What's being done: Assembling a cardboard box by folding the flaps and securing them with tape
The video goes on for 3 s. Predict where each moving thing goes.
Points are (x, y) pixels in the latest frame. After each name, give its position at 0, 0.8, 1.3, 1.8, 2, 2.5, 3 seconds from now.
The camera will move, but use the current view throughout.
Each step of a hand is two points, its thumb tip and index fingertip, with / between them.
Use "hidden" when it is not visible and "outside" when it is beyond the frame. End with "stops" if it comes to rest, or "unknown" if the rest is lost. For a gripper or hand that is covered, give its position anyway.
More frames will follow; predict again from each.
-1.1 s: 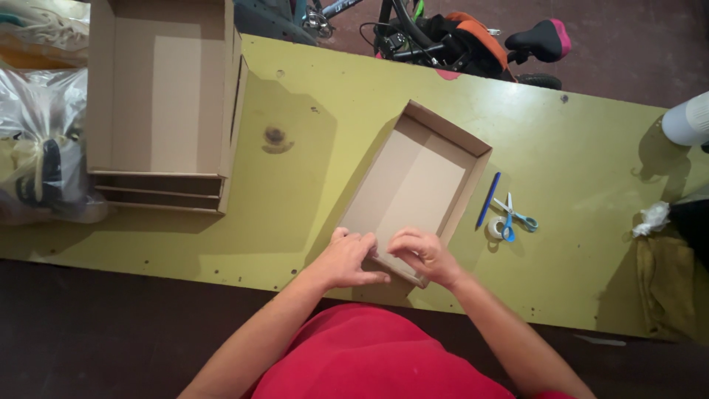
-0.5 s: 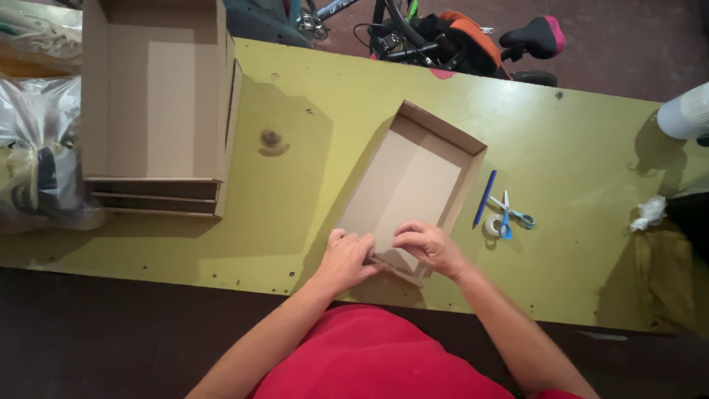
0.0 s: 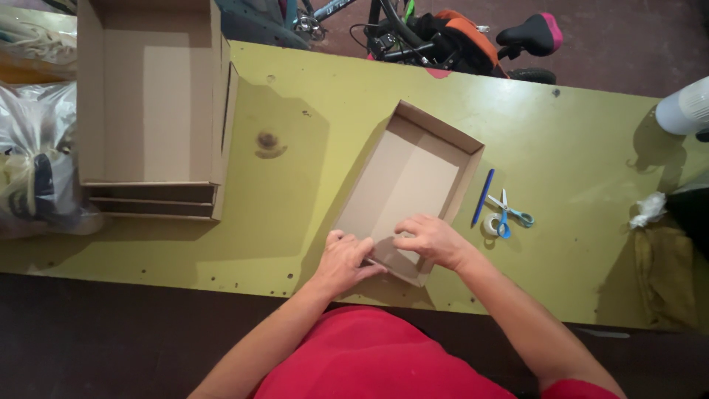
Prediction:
left hand: (385, 271)/(367, 256) (385, 272)/(379, 266) (382, 274)/(380, 269) (378, 268)/(373, 270) (380, 269)/(376, 271) (375, 265)/(379, 263) (373, 269)/(371, 276)
right hand: (400, 241)/(392, 243) (385, 247)/(390, 246) (386, 242)/(388, 232) (401, 255)/(400, 248) (402, 258)/(397, 254) (402, 264)/(383, 258) (399, 265)/(381, 250)

